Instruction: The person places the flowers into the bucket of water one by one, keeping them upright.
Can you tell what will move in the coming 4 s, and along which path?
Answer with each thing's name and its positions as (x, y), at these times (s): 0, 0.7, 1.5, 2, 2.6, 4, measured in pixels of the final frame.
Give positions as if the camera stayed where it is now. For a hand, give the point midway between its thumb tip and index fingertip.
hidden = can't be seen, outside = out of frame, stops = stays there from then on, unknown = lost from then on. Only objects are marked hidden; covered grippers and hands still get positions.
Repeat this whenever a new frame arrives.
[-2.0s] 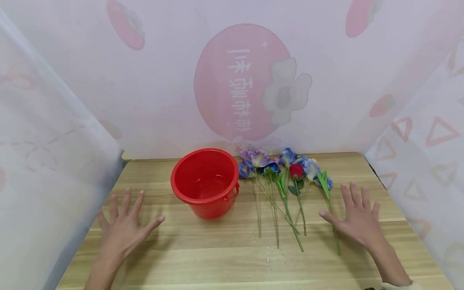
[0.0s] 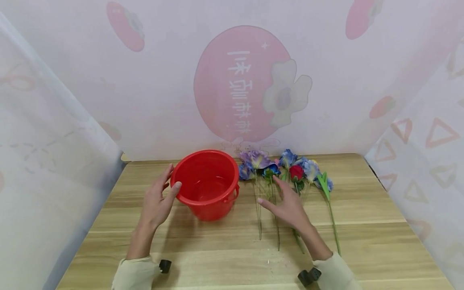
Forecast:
purple iris flower: (256, 164) (256, 164) (251, 165) (257, 156) (262, 139) (230, 92)
right hand: (257, 186) (249, 183) (245, 188) (250, 181) (252, 167) (221, 131)

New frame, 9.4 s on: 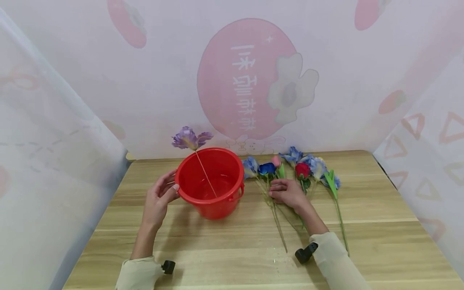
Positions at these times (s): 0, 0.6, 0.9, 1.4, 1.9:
dark blue rose: (267, 171) (272, 163) (273, 155) (278, 144) (272, 127)
right hand: (261, 187) (265, 181) (265, 174) (268, 165) (261, 149)

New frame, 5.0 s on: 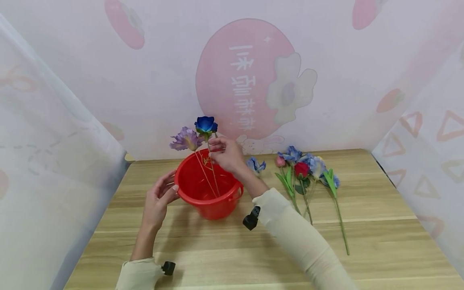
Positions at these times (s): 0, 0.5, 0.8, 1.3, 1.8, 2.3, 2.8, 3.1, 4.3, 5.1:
dark blue rose: (206, 127) (205, 135) (207, 139) stops
light blue iris flower: (257, 166) (257, 166) (257, 166) (257, 166) (257, 166) (257, 166) (257, 166) (254, 167) (267, 135) (267, 104)
right hand: (201, 149) (199, 155) (201, 154) (230, 143) (255, 158) (262, 173) (264, 182) (263, 186) (268, 167) (256, 141)

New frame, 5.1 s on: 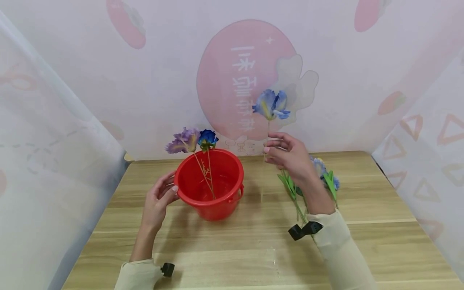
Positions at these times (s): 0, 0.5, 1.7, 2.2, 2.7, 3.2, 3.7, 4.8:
light blue iris flower: (271, 106) (261, 89) (228, 96) (212, 112) (186, 123) (168, 134) (164, 141) (168, 152)
right hand: (257, 142) (243, 130) (218, 136) (208, 147) (192, 156) (181, 163) (178, 170) (193, 162)

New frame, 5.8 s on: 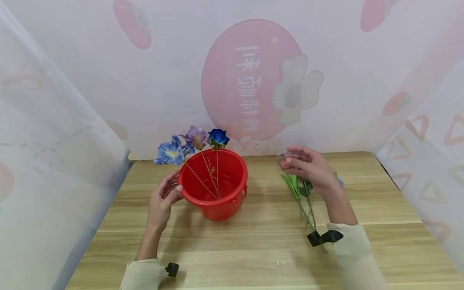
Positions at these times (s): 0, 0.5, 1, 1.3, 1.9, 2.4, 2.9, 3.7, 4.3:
pink tulip with green leaves: (293, 184) (293, 184) (293, 184) (293, 184) (293, 184) (292, 183) (292, 179) (296, 168) (293, 153)
right hand: (276, 154) (289, 169) (291, 179) (290, 182) (288, 192) (286, 196) (288, 191) (290, 182) (282, 167)

